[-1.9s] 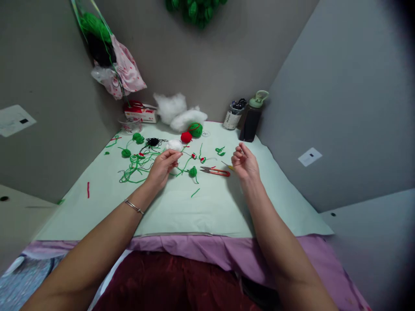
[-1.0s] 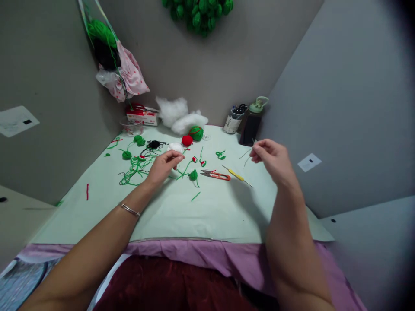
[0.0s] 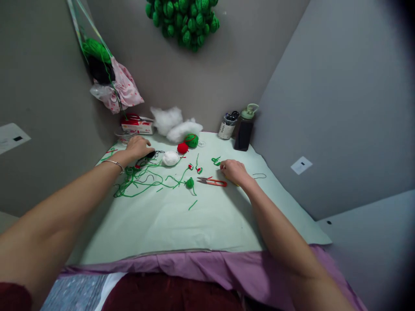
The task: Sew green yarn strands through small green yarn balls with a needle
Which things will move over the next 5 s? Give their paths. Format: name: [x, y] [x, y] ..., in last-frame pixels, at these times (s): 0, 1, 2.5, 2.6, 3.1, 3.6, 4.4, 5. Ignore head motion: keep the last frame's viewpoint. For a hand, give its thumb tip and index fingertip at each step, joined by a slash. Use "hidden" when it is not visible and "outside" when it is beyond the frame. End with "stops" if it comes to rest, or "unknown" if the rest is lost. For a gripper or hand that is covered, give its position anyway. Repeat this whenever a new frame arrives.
tangled black yarn bundle: [148, 155] [190, 162] [193, 168] [189, 166] [165, 147] [129, 144] [161, 166] [170, 166]
left hand: [154, 150]/[151, 149] [187, 154]/[184, 156] [192, 164]/[190, 162] [188, 160]/[186, 159] [154, 141]/[153, 144] [114, 137]/[113, 138] [157, 145]/[159, 147] [163, 146]/[162, 150]
right hand: [226, 171]/[221, 172] [205, 157]/[205, 162] [212, 156]/[211, 162] [219, 153]/[217, 157] [255, 139]/[254, 145] [284, 140]/[283, 136] [180, 190]/[181, 192] [183, 179]/[183, 185]

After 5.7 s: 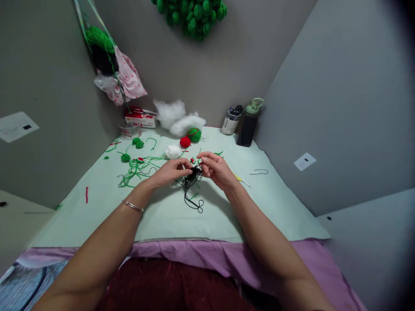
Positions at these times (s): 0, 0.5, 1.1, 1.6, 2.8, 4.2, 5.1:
tangled black yarn bundle: [193, 175] [186, 163] [189, 161] [180, 157] [175, 153] [185, 169] [177, 169]
left hand: [193, 173]/[193, 171] [184, 156]/[184, 158] [184, 154]/[184, 157] [170, 139]/[166, 147] [169, 141]/[167, 145] [188, 162]/[185, 161] [182, 148]/[182, 156]
right hand: [201, 158]/[198, 158] [196, 162]/[198, 165] [202, 162]/[204, 163] [198, 159]/[198, 163] [206, 165]/[203, 164] [202, 156]/[201, 159] [198, 161]/[197, 163]

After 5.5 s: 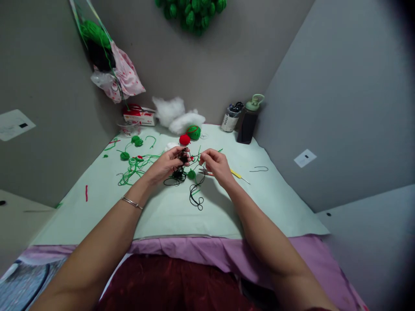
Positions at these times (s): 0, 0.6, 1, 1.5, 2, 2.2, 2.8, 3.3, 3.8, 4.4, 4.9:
tangled black yarn bundle: [181, 167] [184, 167] [176, 166] [170, 162] [178, 168] [179, 168] [179, 171] [179, 171] [180, 171] [184, 171] [187, 172]
left hand: [186, 163]/[188, 152] [182, 152]/[179, 148] [173, 146]/[172, 145] [167, 144]/[166, 142] [180, 154]/[179, 152] [179, 153]/[181, 151] [190, 159]/[186, 162] [181, 147]/[178, 150] [187, 157]/[187, 153] [188, 155]/[186, 158] [195, 162]/[192, 164]
right hand: [200, 154]/[201, 161] [193, 165]/[195, 166] [206, 150]/[203, 155] [215, 148]/[214, 154] [197, 160]/[197, 158] [190, 167]/[193, 172] [191, 165]/[194, 167] [194, 163]/[195, 165] [195, 161]/[196, 167] [201, 156]/[203, 159] [194, 160]/[197, 163]

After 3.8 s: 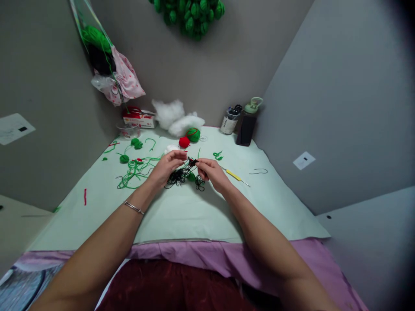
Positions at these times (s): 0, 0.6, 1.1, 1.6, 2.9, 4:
left hand: [187, 160]/[186, 156] [188, 157]/[185, 161] [194, 165]/[191, 166] [187, 157]/[185, 157] [187, 161]/[186, 163] [189, 160]/[185, 161]
right hand: [194, 163]/[195, 169] [200, 158]/[202, 161] [193, 162]/[196, 165] [201, 157]/[204, 159] [193, 165]/[193, 166] [192, 164]/[192, 163]

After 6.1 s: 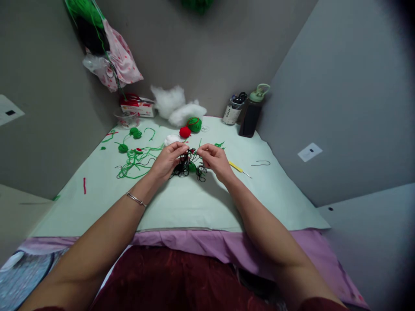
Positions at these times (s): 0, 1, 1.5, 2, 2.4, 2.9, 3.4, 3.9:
tangled black yarn bundle: [184, 164] [175, 160] [132, 149] [133, 161] [142, 174] [152, 171] [158, 177] [151, 162]
left hand: [191, 147]/[188, 150] [177, 135]/[171, 139] [106, 130]/[101, 127] [106, 140]/[103, 138] [132, 167]/[132, 165] [162, 163]/[162, 163] [176, 165]/[178, 173] [176, 174]/[174, 177]
right hand: [197, 150]/[197, 154] [214, 145]/[208, 139] [345, 141]/[334, 132] unknown

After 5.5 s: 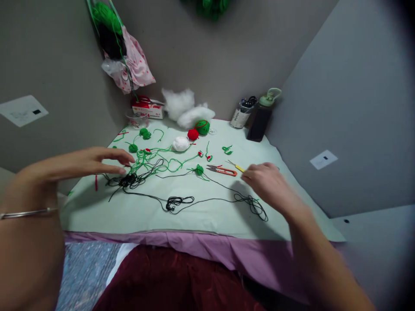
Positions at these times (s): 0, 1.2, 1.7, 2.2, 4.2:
red thread snips: [222, 170] [222, 170] [222, 170] [220, 168] [196, 165]
left hand: [127, 168]/[131, 161] [205, 199]/[203, 190] [138, 142]/[131, 146] unknown
right hand: [240, 177]/[240, 184] [270, 121]/[261, 133] [309, 175]/[307, 177] [225, 168]/[221, 169] [189, 168]/[190, 169]

